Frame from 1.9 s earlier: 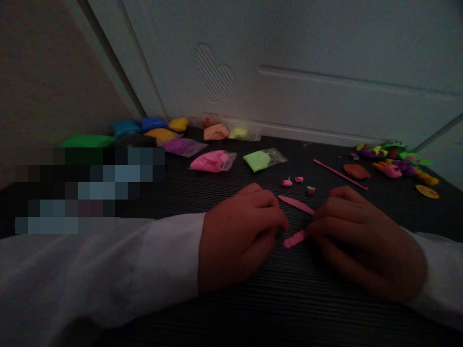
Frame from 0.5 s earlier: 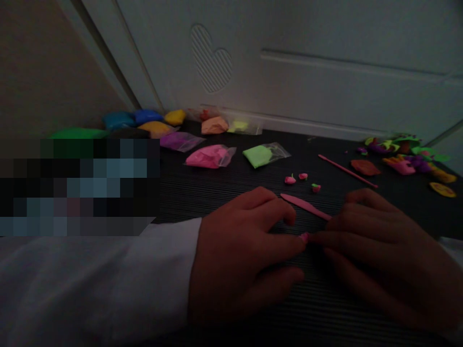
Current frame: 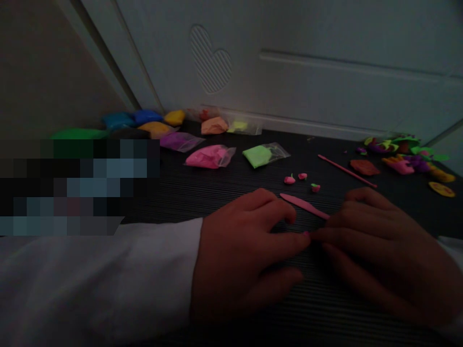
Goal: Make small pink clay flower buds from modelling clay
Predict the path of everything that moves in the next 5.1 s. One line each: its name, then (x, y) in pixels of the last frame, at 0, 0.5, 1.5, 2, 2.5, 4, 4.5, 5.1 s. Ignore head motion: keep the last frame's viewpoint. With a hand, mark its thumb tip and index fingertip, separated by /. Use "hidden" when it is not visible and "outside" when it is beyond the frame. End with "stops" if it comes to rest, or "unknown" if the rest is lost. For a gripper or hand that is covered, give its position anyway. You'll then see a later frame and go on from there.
left hand: (299, 276)/(312, 242) (299, 277)/(311, 242) (299, 280)/(312, 244) (299, 275)/(309, 247) (297, 274)/(306, 246) (299, 270)/(301, 252) (300, 272)/(299, 253) (299, 269)/(294, 262)
right hand: (330, 247)/(313, 246) (328, 248)/(317, 250) (328, 249)/(310, 245) (329, 250)/(308, 247) (327, 251)/(308, 247) (328, 254)/(305, 248) (328, 258)/(304, 249) (329, 263)/(302, 250)

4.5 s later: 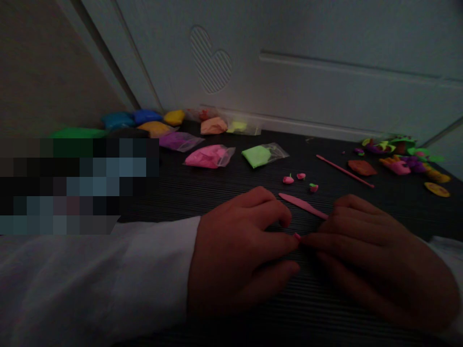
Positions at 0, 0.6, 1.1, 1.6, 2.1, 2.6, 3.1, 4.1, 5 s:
pink clay strip piece: (297, 236) (295, 237) (296, 239) (296, 240) (295, 240) (293, 238) (291, 238) (289, 242) (286, 245)
left hand: (297, 270)/(297, 252) (296, 267)/(291, 260) (295, 266)/(291, 259) (295, 264)/(293, 257) (294, 263)/(292, 258) (287, 254)/(291, 255) (286, 260)/(288, 256) (284, 247)/(278, 260) (281, 234)/(284, 243)
right hand: (325, 256)/(302, 248) (326, 262)/(299, 248) (325, 256)/(302, 248) (325, 264)/(301, 256) (326, 269)/(299, 257) (323, 254)/(298, 244) (322, 262)/(295, 246) (317, 272)/(287, 255) (323, 278)/(308, 282)

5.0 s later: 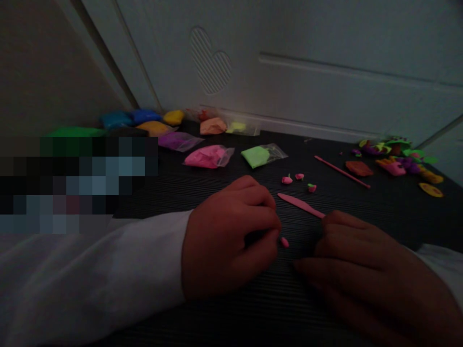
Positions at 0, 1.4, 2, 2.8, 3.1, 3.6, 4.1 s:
pink clay strip piece: (284, 242) (284, 242) (284, 242) (284, 242) (282, 243) (295, 243) (304, 257)
left hand: (278, 232)/(281, 242) (275, 228)/(278, 237) (276, 229)/(279, 238) (275, 226)/(278, 236) (275, 223)/(279, 236) (280, 245)/(296, 236) (291, 260)/(307, 260)
right hand: (318, 275)/(304, 280) (315, 193)/(307, 175) (311, 184)/(305, 174) (299, 240)/(283, 233) (293, 248)/(273, 238) (304, 253)/(294, 247) (314, 269)/(307, 263)

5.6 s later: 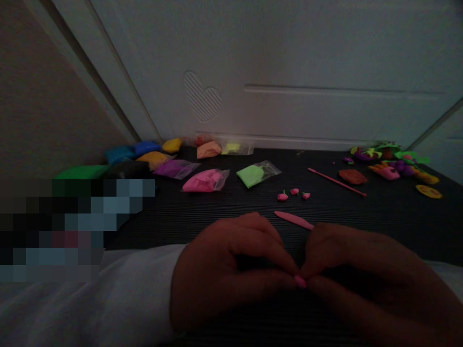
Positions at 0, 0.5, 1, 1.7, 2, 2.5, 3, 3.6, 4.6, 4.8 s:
pink clay strip piece: (300, 281) (298, 280) (296, 280) (296, 279) (296, 278) (297, 279) (300, 276) (306, 286) (305, 291) (303, 293)
left hand: (293, 289)/(301, 283) (292, 282)/(301, 276) (293, 283)/(300, 281) (292, 279)/(297, 277) (292, 282)/(296, 277) (292, 280)/(297, 279) (296, 282)/(302, 281) (299, 293)/(305, 287) (300, 299)/(318, 299) (301, 301)/(310, 298)
right hand: (311, 284)/(312, 296) (308, 272)/(307, 283) (302, 276)/(307, 288) (301, 276)/(301, 283) (301, 274)/(302, 284) (300, 273)/(303, 286) (308, 289)/(296, 275) (305, 293)/(309, 293) (314, 304)/(307, 290) (316, 300)/(306, 301)

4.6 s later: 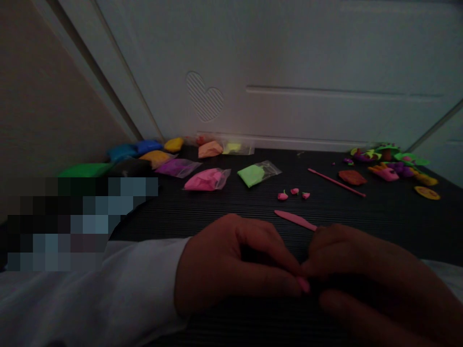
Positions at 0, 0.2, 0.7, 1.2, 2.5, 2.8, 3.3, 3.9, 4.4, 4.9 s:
pink clay strip piece: (304, 285) (301, 287) (302, 290) (300, 291) (299, 251) (299, 252) (299, 249) (298, 250) (297, 248) (290, 247)
left hand: (299, 294)/(317, 293) (300, 295)/(309, 293) (302, 306)/(304, 299) (301, 301)/(302, 296) (292, 252)/(296, 252) (291, 254)/(300, 251) (294, 250)/(295, 254) (294, 249)/(297, 253) (296, 250)/(296, 250) (274, 216)/(278, 218)
right hand: (312, 299)/(306, 283) (315, 295)/(305, 295) (310, 288)/(305, 294) (309, 290)/(310, 303) (299, 259)/(293, 251) (296, 259)/(295, 253) (297, 255)/(296, 248) (299, 258)/(297, 247) (298, 258)/(297, 249) (297, 251)/(290, 245)

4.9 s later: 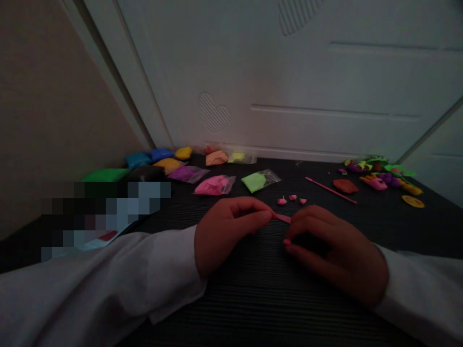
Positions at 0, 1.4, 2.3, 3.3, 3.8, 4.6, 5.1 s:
pink clay bud with green leaf: (282, 201) (275, 211) (275, 213) (272, 211) (274, 214) (272, 210) (273, 210)
small pink clay bud: (293, 198) hidden hidden (279, 218) (278, 219) (277, 217) (279, 213)
left hand: (274, 216)/(278, 218) (280, 227)/(278, 208) (278, 224)/(279, 214) (275, 220)/(279, 208) (274, 221)/(279, 212) (276, 218)/(277, 208) (277, 219)/(280, 205)
right hand: (294, 247)/(288, 242) (281, 215)/(275, 209) (292, 200)/(287, 193) (280, 227)/(283, 209) (280, 228)/(280, 207) (281, 212)/(281, 215) (277, 219)/(281, 212)

